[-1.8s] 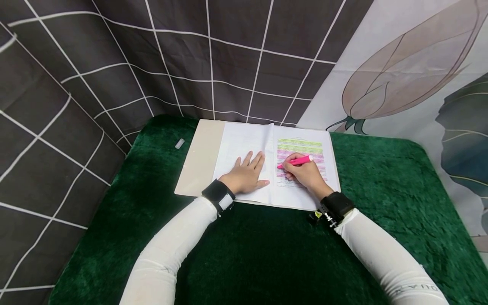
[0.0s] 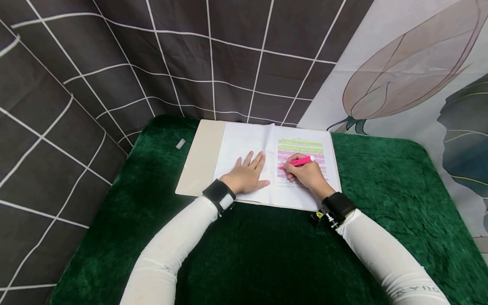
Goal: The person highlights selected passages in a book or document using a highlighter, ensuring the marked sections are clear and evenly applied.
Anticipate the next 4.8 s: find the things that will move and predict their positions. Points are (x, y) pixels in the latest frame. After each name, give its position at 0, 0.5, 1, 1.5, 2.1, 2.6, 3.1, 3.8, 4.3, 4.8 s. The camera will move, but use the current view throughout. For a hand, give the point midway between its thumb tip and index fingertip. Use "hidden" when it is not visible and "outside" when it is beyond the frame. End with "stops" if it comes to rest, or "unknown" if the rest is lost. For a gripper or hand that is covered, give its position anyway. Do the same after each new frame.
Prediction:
pink highlighter: (299, 162) (300, 162) (304, 162) (306, 163) (309, 163) (311, 164) (313, 164) (316, 165) (318, 165) (321, 166)
right hand: (289, 165) (291, 166) (293, 166) (296, 166) (299, 167) (302, 167) (303, 168) (306, 167) stops

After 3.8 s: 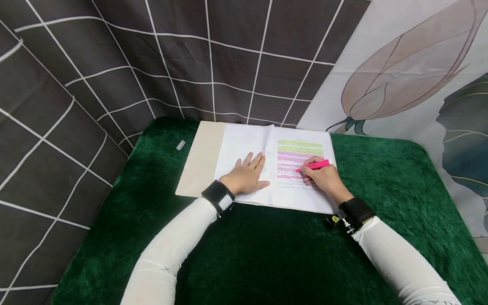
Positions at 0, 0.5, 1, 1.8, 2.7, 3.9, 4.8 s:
pink highlighter: (316, 165) (317, 166) (320, 166) (322, 166) (326, 167) (331, 168) (336, 168)
right hand: (306, 168) (308, 168) (310, 169) (312, 169) (315, 169) (321, 170) (324, 170)

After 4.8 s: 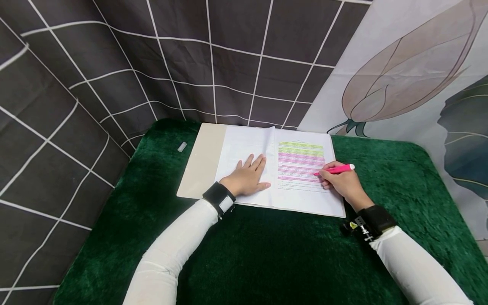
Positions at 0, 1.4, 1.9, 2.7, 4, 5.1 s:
pink highlighter: (336, 169) (342, 171) (346, 172) (350, 172) (323, 159) (297, 165)
right hand: (325, 172) (331, 172) (333, 173) (337, 173) (311, 159) (288, 168)

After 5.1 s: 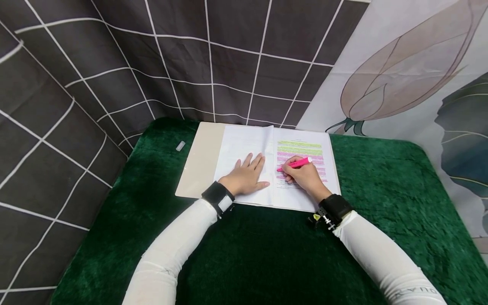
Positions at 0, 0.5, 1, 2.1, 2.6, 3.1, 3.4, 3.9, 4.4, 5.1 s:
pink highlighter: (296, 164) (296, 164) (297, 165) (303, 165) (305, 166) (307, 166) (309, 166) (312, 167) (315, 167) (319, 168)
right hand: (286, 168) (287, 168) (288, 169) (293, 169) (296, 169) (298, 169) (300, 170) (302, 170) (305, 170) (309, 170)

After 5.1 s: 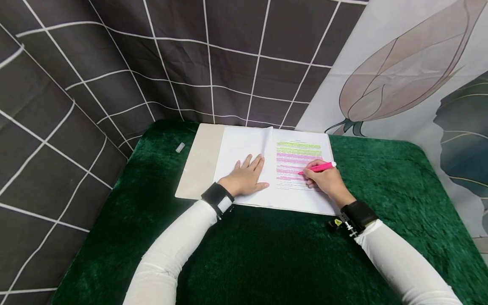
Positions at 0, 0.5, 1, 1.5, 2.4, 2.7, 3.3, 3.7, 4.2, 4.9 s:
pink highlighter: (319, 169) (323, 169) (326, 169) (329, 169) (335, 170) (336, 170) (339, 171) (342, 171) (347, 172) (351, 173)
right hand: (309, 171) (312, 171) (315, 171) (317, 172) (323, 172) (324, 172) (327, 172) (330, 173) (334, 173) (337, 172)

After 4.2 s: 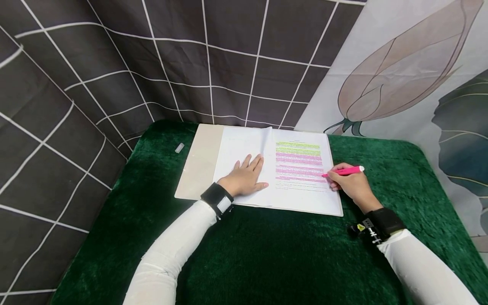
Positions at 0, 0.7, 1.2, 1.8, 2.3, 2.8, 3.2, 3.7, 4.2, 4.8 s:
pink highlighter: (345, 172) (350, 173) (352, 173) (350, 173) (348, 170) (344, 165) (344, 164) (344, 163) (346, 154) (341, 153)
translucent highlighter cap: (179, 148) (179, 148) (179, 148) (179, 148) hidden hidden hidden (195, 143) (205, 145) (241, 155)
right hand: (333, 173) (336, 172) (338, 171) (336, 172) (334, 170) (331, 167) (331, 165) (331, 163) (332, 157) (325, 156)

